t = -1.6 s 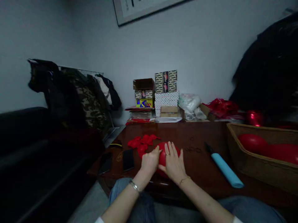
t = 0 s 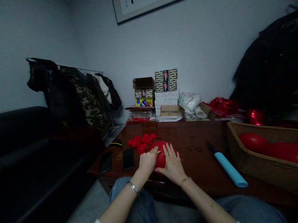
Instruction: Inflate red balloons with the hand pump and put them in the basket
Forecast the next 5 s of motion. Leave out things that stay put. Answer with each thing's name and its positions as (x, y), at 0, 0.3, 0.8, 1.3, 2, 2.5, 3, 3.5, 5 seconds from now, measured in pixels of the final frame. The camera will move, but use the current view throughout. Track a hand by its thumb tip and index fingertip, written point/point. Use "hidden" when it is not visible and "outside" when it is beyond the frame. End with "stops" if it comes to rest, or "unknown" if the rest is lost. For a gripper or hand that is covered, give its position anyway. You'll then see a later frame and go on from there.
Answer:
left hand: (159, 153)/(157, 148) (160, 154)/(162, 146) (160, 153)/(162, 148) (159, 153)/(161, 148) (158, 154)/(161, 148) (158, 154)/(161, 148) (158, 154)/(161, 148) (161, 154)/(163, 148) (161, 154)/(165, 150)
right hand: (158, 168)/(164, 146) (161, 165)/(162, 147) (182, 152)/(182, 145) (183, 162)/(181, 157) (184, 159)/(184, 157) (183, 159)/(182, 160) (185, 158)/(183, 159) (169, 150)/(166, 149) (168, 153)/(165, 150)

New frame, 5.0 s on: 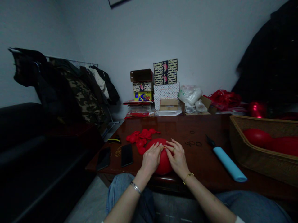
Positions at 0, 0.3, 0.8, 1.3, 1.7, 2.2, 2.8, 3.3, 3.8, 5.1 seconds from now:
left hand: (160, 151)/(164, 146) (160, 152)/(164, 147) (162, 153)/(166, 150) (162, 154)/(167, 149) (163, 154)/(167, 150) (163, 154)/(167, 149) (158, 151)/(162, 146) (157, 153)/(166, 146) (161, 152)/(164, 144) (156, 151)/(156, 140)
right hand: (167, 150)/(164, 147) (168, 151)/(166, 153) (167, 149)/(163, 144) (170, 149)/(165, 143) (168, 149)/(166, 143) (169, 146)/(167, 153) (160, 152)/(161, 143) (164, 151)/(164, 142) (164, 147)/(165, 141) (158, 151)/(154, 147)

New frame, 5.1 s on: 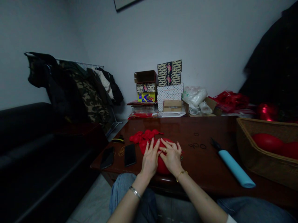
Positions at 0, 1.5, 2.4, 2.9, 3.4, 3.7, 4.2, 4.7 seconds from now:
inflated red balloon: (164, 158) (164, 159) (169, 154) (166, 154) (165, 153) (164, 153) (163, 157) (163, 159)
left hand: (159, 152)/(160, 141) (160, 157)/(164, 152) (161, 156)/(163, 152) (154, 151)/(156, 151) (149, 150)/(150, 154) (154, 147)/(157, 145) (151, 141)/(151, 146) (154, 144)/(156, 137)
right hand: (161, 152)/(157, 148) (161, 153)/(159, 155) (163, 153)/(160, 153) (165, 152)/(161, 151) (165, 154)/(161, 153) (167, 153)/(162, 152) (164, 155)/(161, 154) (165, 152)/(163, 149)

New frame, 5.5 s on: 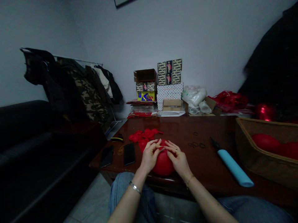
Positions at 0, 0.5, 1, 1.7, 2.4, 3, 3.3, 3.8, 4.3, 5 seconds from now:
left hand: (161, 149)/(163, 148) (166, 158)/(169, 159) (163, 154)/(168, 154) (161, 150)/(161, 150) (162, 156)/(161, 155) (159, 156)/(161, 156) (159, 158)/(161, 157) (159, 160)/(161, 158) (158, 159)/(157, 158) (159, 164)/(157, 159)
right hand: (168, 151)/(163, 146) (168, 153)/(161, 149) (171, 158)/(169, 160) (167, 146)/(165, 139) (161, 154)/(156, 151) (161, 157)/(159, 157) (161, 159)/(159, 159) (161, 161)/(159, 161) (160, 163)/(158, 163) (159, 164)/(158, 164)

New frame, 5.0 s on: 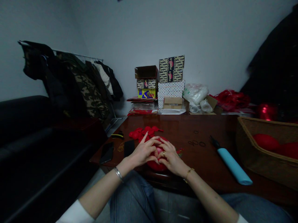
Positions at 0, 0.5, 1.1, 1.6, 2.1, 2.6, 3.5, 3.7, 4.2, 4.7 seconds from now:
left hand: (159, 161)/(157, 156) (158, 159)/(157, 156) (154, 153)/(155, 155) (155, 147)/(151, 144) (153, 151)/(155, 156) (158, 150)/(159, 153) (165, 150)/(165, 141) (160, 147)/(164, 143) stops
right hand: (160, 161)/(158, 161) (161, 158)/(158, 159) (161, 152)/(161, 153) (163, 149)/(161, 151) (166, 148)/(163, 149) (166, 149)/(163, 148) (165, 149)/(162, 147) (164, 149)/(162, 148) (171, 142)/(168, 143) (162, 148)/(160, 148)

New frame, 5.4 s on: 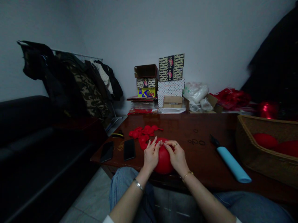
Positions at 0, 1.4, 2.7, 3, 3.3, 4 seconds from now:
inflated red balloon: (163, 157) (163, 156) (197, 131) (213, 126) (235, 122) (292, 122)
left hand: (159, 145)/(163, 142) (158, 144)/(162, 140) (198, 135)/(203, 127) (213, 131)/(219, 123) (236, 129)/(244, 120) (297, 131)/outside
right hand: (167, 145)/(165, 146) (161, 155)/(165, 140) (197, 143)/(208, 123) (211, 141)/(227, 119) (229, 137)/(254, 116) (282, 140)/outside

